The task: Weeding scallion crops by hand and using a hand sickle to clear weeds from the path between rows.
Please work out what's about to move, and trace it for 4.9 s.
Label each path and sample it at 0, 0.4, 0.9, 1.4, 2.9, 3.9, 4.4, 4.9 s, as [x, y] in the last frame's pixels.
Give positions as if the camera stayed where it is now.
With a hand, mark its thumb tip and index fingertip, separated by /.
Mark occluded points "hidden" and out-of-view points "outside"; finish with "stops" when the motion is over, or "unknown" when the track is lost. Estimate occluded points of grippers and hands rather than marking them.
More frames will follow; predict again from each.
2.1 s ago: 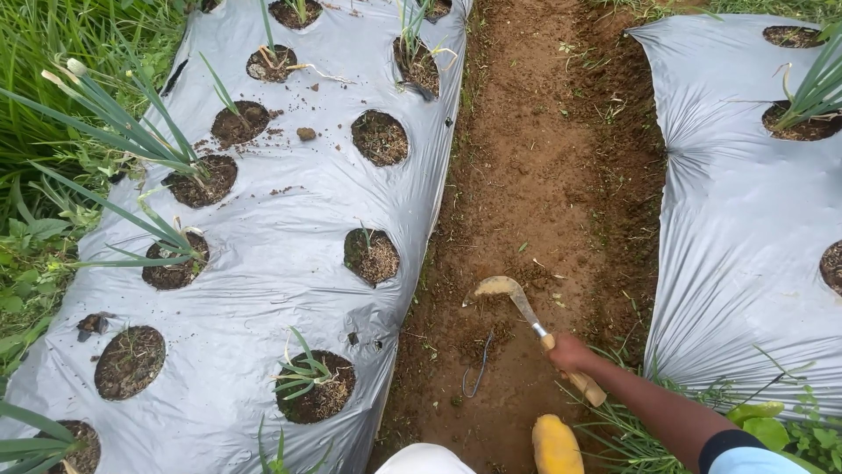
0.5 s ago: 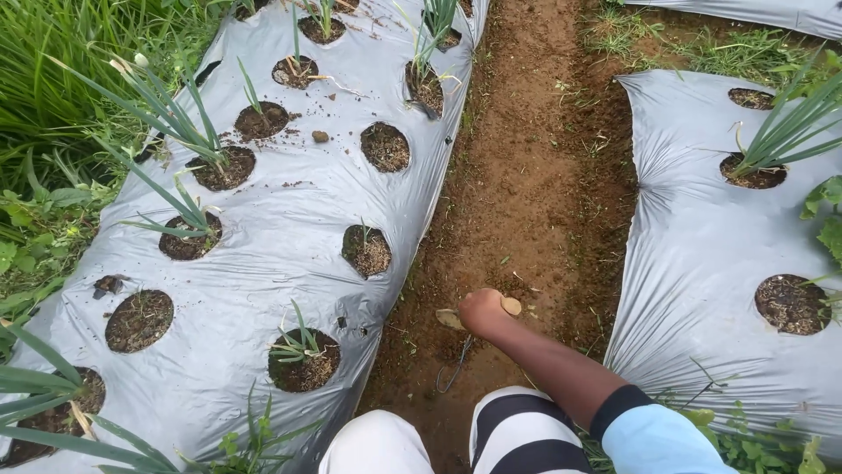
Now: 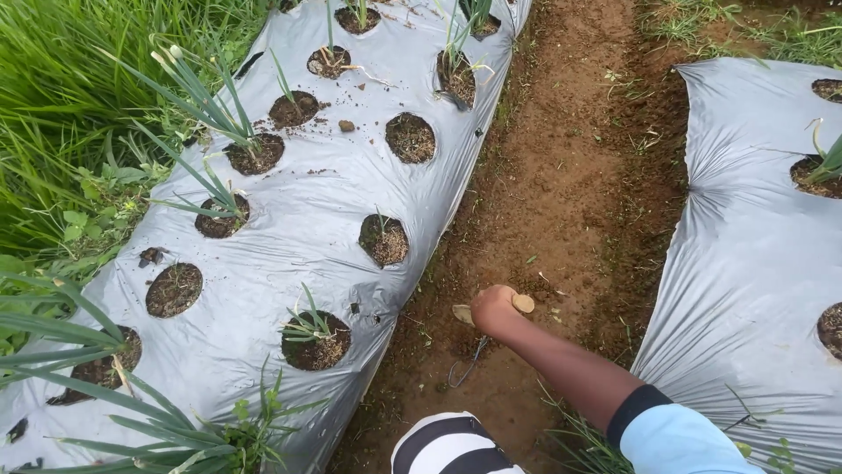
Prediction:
hand sickle with wooden handle: [492, 309] [484, 300] [474, 297] [496, 303] [329, 346] [348, 441] [347, 444] [346, 452]
right hand: [485, 310]/[490, 314] [489, 319]/[481, 305] [473, 299]/[480, 300] [483, 316]/[486, 305] [304, 333]/[305, 355] [345, 436]/[345, 455] [347, 442]/[349, 461] [344, 449]/[347, 468]

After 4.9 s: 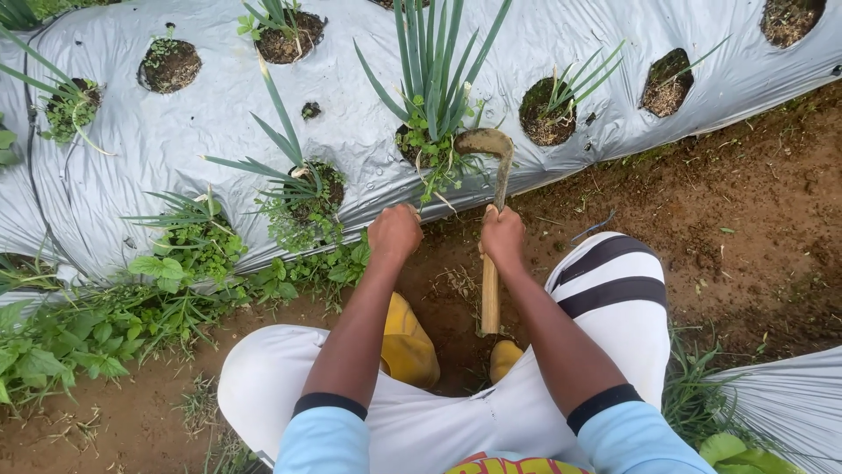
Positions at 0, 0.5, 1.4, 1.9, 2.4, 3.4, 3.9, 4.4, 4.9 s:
hand sickle with wooden handle: [499, 211] [521, 202] [526, 210] [519, 213] [518, 210] [518, 208] [530, 209] [520, 206] [514, 203]
bunch of grassy green weeds: [441, 161] [441, 161] [441, 161] [441, 161] [441, 161] [446, 162] [431, 169] [428, 178] [412, 175]
left hand: [414, 223]/[411, 226] [445, 186]/[413, 174] [417, 173]/[400, 165] [422, 176]/[413, 162] [429, 186]/[418, 170] [451, 194]/[451, 186] [437, 163]/[435, 175] [427, 171]/[434, 193] [410, 166]/[412, 187]
right hand: [500, 207]/[489, 222] [515, 202]/[500, 213] [517, 211]/[504, 221] [514, 212]/[499, 220] [513, 212]/[497, 219] [513, 209]/[497, 215] [523, 210]/[506, 214] [514, 203]/[498, 207] [508, 202]/[491, 209]

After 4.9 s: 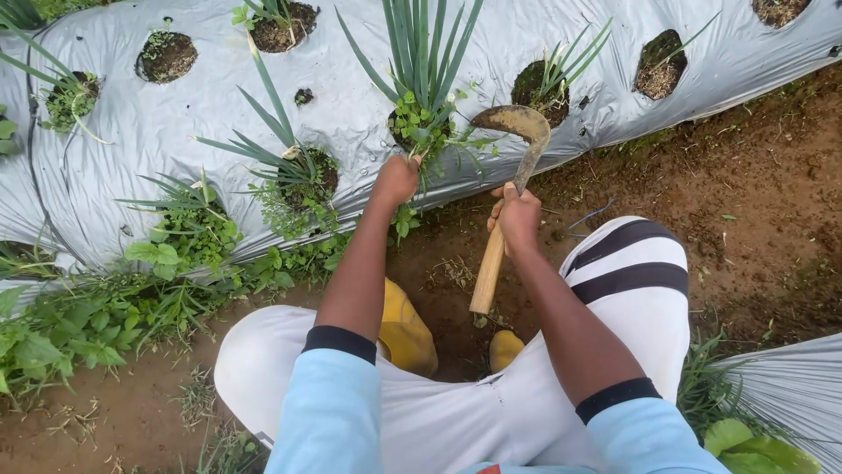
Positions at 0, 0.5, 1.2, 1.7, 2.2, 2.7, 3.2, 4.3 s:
hand sickle with wooden handle: [517, 188] [490, 195] [492, 198] [521, 230] [506, 255] [515, 265] [498, 293] [478, 288]
bunch of grassy green weeds: [416, 165] [423, 163] [425, 189] [416, 172] [397, 178] [396, 168] [379, 156] [370, 132]
left hand: [414, 155]/[416, 177] [416, 165]/[420, 172] [418, 187]/[419, 196] [411, 182]/[404, 185] [388, 192]/[382, 187] [389, 180]/[382, 180] [370, 166]/[364, 173] [363, 151]/[358, 157]
right hand: [512, 187]/[495, 195] [489, 193]/[471, 205] [487, 198]/[470, 209] [512, 223]/[498, 233] [502, 246]/[494, 256] [506, 254]/[500, 264] [506, 251]/[513, 253] [462, 123]/[466, 116]

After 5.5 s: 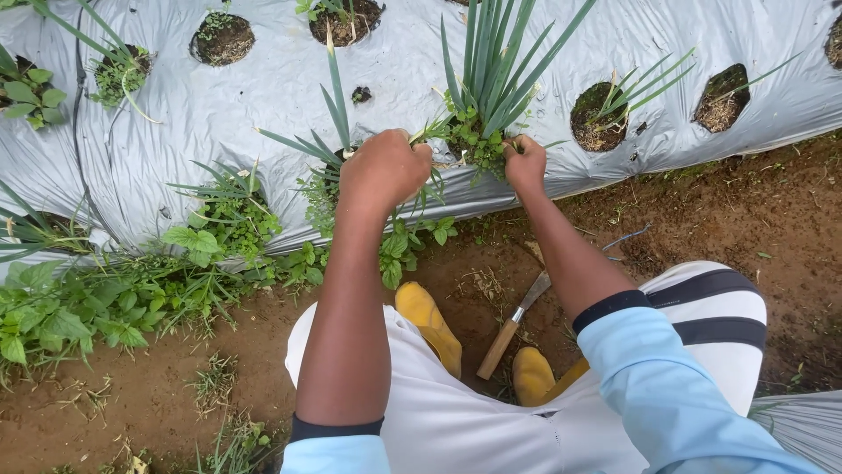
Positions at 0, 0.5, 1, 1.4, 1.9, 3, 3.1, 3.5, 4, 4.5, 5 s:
bunch of grassy green weeds: [424, 141] [429, 131] [420, 122] [414, 123] [416, 122] [408, 112] [404, 112] [401, 111] [454, 143] [482, 174] [552, 205]
left hand: [422, 156]/[409, 159] [423, 142]/[419, 161] [402, 138]/[412, 163] [398, 149]/[407, 168] [401, 142]/[412, 160] [392, 131]/[402, 152] [393, 127]/[400, 149] [386, 126]/[395, 143] [433, 151]/[421, 150] [471, 182]/[460, 177] [476, 176]/[466, 140]
right hand: [505, 144]/[501, 146] [497, 141]/[500, 147] [510, 158]/[506, 160] [526, 163]/[523, 168] [508, 165]/[517, 152] [476, 156]/[470, 147] [451, 147]/[468, 139] [450, 142]/[471, 139] [490, 158]/[497, 157] [480, 153]/[490, 158] [562, 180]/[569, 183]

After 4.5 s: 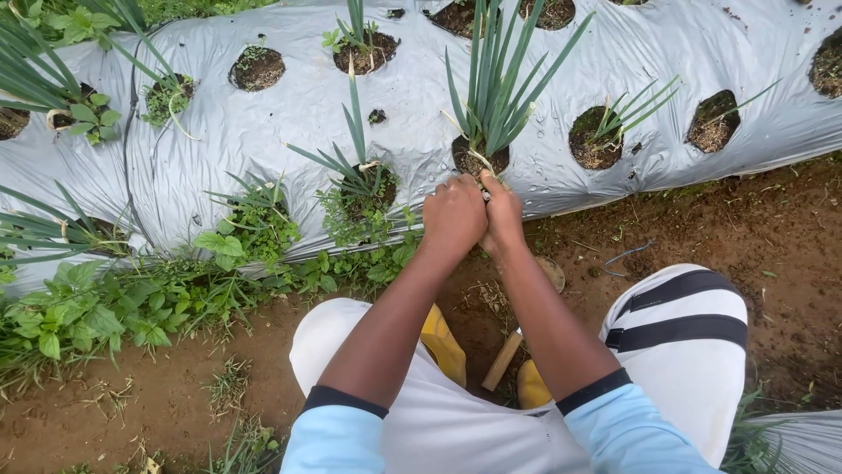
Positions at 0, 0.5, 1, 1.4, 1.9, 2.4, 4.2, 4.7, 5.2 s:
bunch of grassy green weeds: [483, 188] [550, 219] [554, 207] [562, 108] [560, 112] [566, 118] [574, 111] outside hidden
left hand: [473, 195]/[463, 191] [473, 183]/[465, 153] [426, 85]/[424, 77] [440, 19]/[434, 18] [457, 20]/[460, 1] [461, 7]/[464, 4] outside [316, 92]/[304, 81] [313, 93]/[304, 78]
right hand: [481, 169]/[491, 174] [559, 196]/[566, 200] [569, 185]/[568, 181] [560, 80]/[559, 88] [547, 89]/[562, 80] [553, 95]/[564, 93] [560, 93]/[562, 97] outside outside

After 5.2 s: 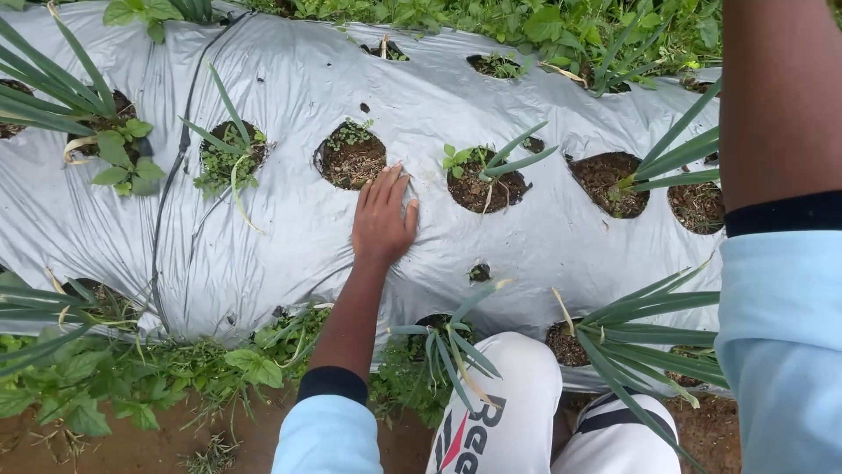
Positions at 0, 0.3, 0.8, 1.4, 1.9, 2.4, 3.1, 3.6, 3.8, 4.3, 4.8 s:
small broadleaf weed: [455, 159] [455, 159] [455, 159] [455, 159] [455, 159] [455, 159] [455, 159] [455, 159] [455, 159] [439, 141] [494, 33]
right hand: [588, 19]/[587, 20] [486, 139]/[488, 144] [468, 146]/[491, 147] [482, 136]/[499, 138] [497, 135]/[485, 138] [481, 149]/[480, 149] [465, 146]/[482, 154] [465, 140]/[461, 139] [460, 152]/[456, 151] [444, 158]/[448, 161] [498, 30]/[498, 34]

